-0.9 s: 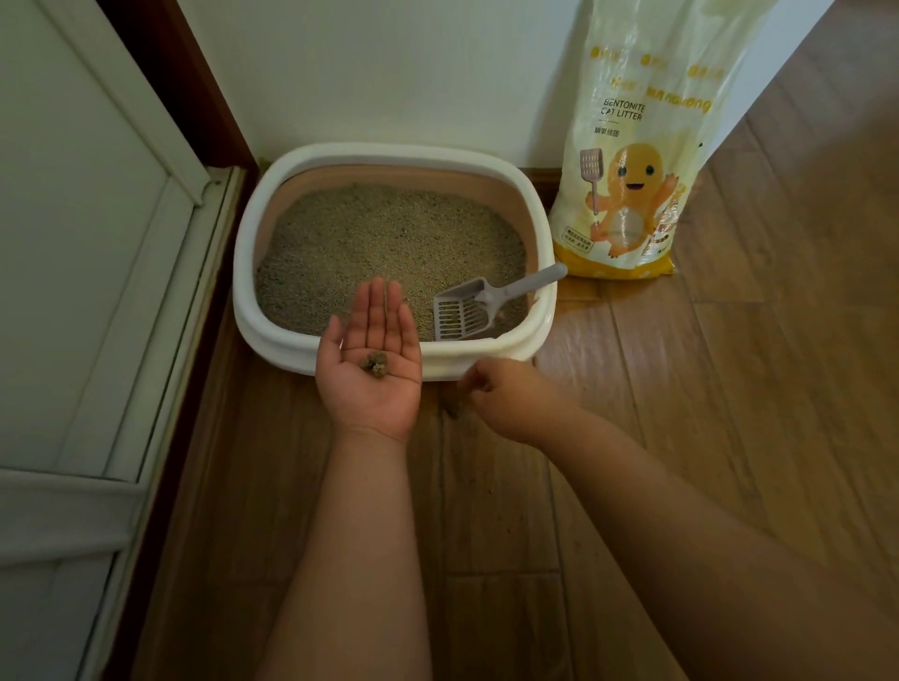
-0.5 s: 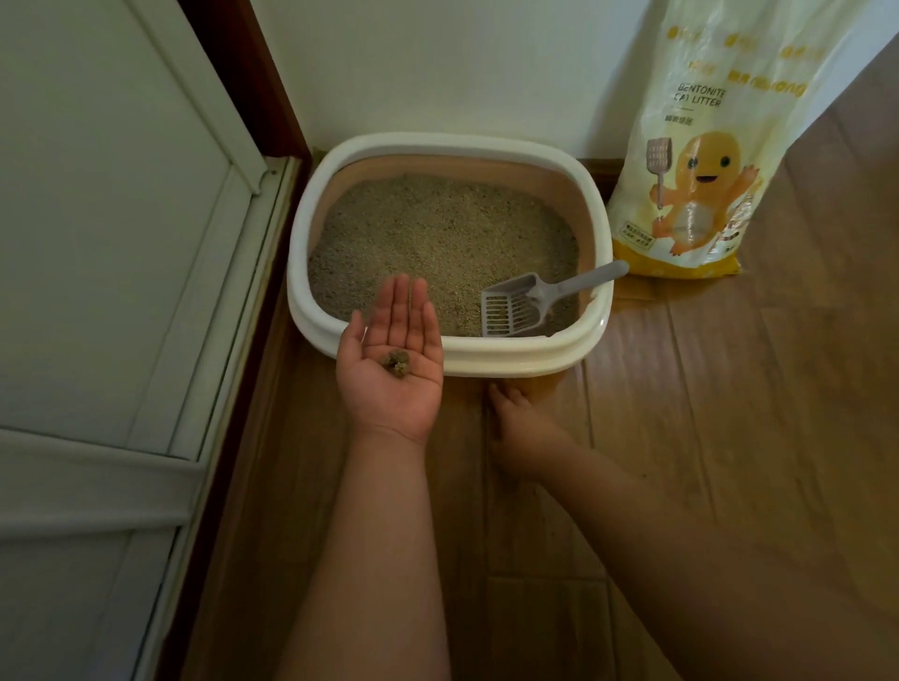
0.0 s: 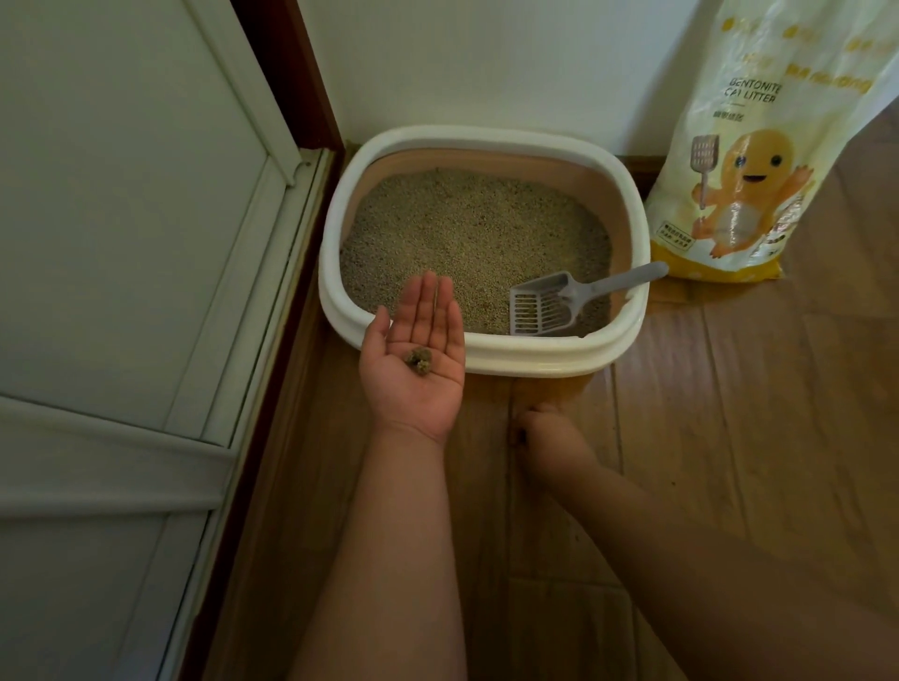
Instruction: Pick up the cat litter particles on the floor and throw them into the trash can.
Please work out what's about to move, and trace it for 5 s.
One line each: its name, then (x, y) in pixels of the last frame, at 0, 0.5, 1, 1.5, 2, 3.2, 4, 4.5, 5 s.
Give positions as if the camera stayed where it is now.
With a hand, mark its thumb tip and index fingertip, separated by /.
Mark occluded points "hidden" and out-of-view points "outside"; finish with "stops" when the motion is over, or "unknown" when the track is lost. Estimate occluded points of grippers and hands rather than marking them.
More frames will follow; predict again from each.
bunch of cat litter clumps: (420, 361) (469, 362) (478, 358) (479, 354) (473, 354) (472, 356) (495, 342) (511, 334) (559, 257)
left hand: (398, 306)/(434, 283) (450, 307)/(488, 287) (463, 307)/(495, 283) (461, 301)/(495, 278) (452, 301)/(487, 280) (453, 303)/(490, 282) (468, 291)/(508, 264) (480, 286)/(515, 253) (528, 198)/(571, 155)
right hand: (519, 441)/(508, 439) (511, 325)/(514, 300) (545, 334)/(535, 327) (599, 452)/(619, 423) (516, 489)/(515, 437) (534, 409)/(535, 411) (581, 249)/(542, 237) (616, 268)/(570, 250) (691, 175)/(648, 147)

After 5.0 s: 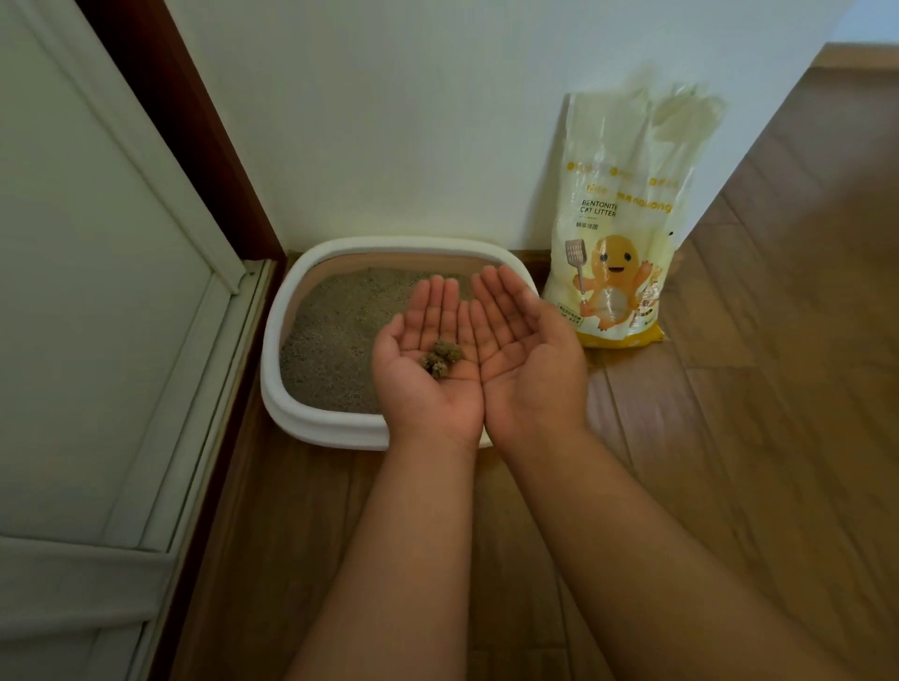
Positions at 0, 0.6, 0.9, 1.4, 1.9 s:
bunch of cat litter clumps: (441, 359) (497, 94) hidden hidden hidden
left hand: (412, 318)/(441, 285) (434, 5)/outside unknown
right hand: (520, 300)/(492, 279) outside unknown

